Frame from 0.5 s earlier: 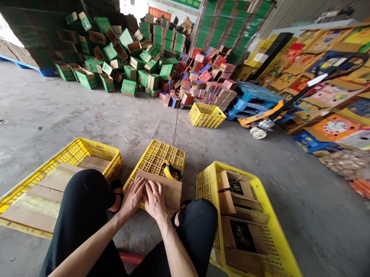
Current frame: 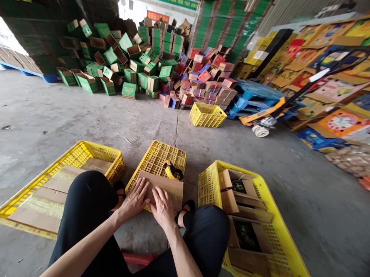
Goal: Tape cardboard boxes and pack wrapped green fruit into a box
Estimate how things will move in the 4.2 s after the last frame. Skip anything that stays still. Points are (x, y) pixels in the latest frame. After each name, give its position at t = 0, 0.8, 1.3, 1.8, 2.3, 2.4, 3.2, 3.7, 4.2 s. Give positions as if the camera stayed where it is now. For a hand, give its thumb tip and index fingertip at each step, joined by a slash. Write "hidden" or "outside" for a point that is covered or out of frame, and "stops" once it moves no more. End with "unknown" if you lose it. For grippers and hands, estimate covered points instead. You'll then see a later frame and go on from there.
left hand: (148, 198)/(149, 182) (145, 201)/(150, 192) (147, 201)/(150, 191) (148, 202)/(151, 187) (149, 201)/(151, 186) (149, 201)/(151, 186) (150, 200)/(152, 185) (161, 200)/(160, 183) (144, 192)/(141, 176)
right hand: (152, 202)/(152, 188) (160, 204)/(159, 196) (162, 198)/(160, 192) (182, 202)/(178, 196) (186, 193)/(182, 190) (186, 195)/(181, 190) (174, 198)/(173, 191) (166, 194)/(165, 187) (160, 196)/(161, 186)

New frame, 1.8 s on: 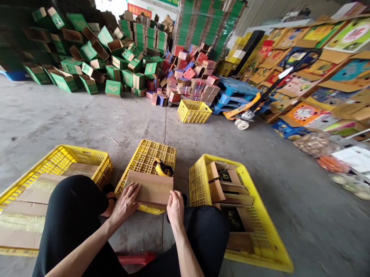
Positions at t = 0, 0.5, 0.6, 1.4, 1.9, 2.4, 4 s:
left hand: (140, 200)/(141, 184) (140, 199)/(142, 184) (140, 199)/(142, 184) (141, 198)/(142, 183) (152, 196)/(150, 180) (134, 190)/(131, 175) (129, 185)/(132, 186)
right hand: (172, 195)/(169, 190) (177, 186)/(172, 184) (177, 188)/(172, 185) (165, 193)/(164, 186) (157, 190)/(155, 183) (151, 192)/(152, 182) (170, 190)/(169, 186)

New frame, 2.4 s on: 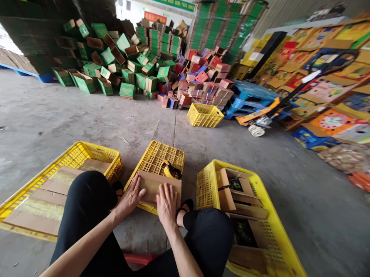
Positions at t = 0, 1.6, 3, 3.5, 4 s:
left hand: (143, 192)/(140, 176) (138, 185)/(141, 187) (131, 181)/(129, 179) (134, 185)/(132, 180) (138, 184)/(133, 174)
right hand: (159, 195)/(160, 185) (178, 195)/(177, 191) (177, 191)/(174, 189) (168, 187)/(173, 182) (169, 183)/(174, 179)

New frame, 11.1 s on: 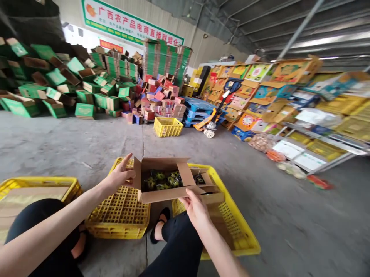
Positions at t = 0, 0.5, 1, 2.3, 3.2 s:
open cardboard box of wrapped green fruit: (164, 181) (119, 197) (114, 198) (120, 200) (122, 199)
left hand: (137, 175)/(131, 154) (90, 191)/(92, 174) unknown
right hand: (185, 186)/(192, 193) (139, 204)/(143, 212) (130, 206)/(128, 214) (150, 195)/(145, 186) (136, 209)/(139, 180)

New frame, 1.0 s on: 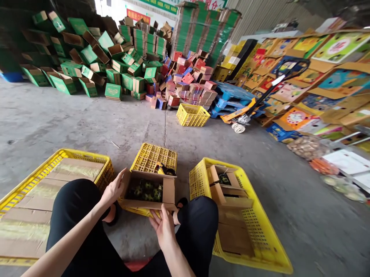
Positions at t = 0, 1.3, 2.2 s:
right hand: (163, 204)/(159, 208) (180, 193)/(175, 183) (165, 204)/(168, 175)

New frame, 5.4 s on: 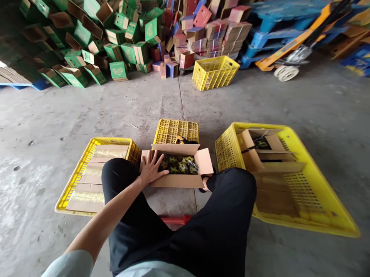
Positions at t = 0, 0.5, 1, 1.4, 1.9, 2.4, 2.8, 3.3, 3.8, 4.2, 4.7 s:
plastic-wrapped green fruit: hidden hidden hidden hidden hidden hidden (163, 161) (163, 162) (167, 169) (174, 169) (177, 160)

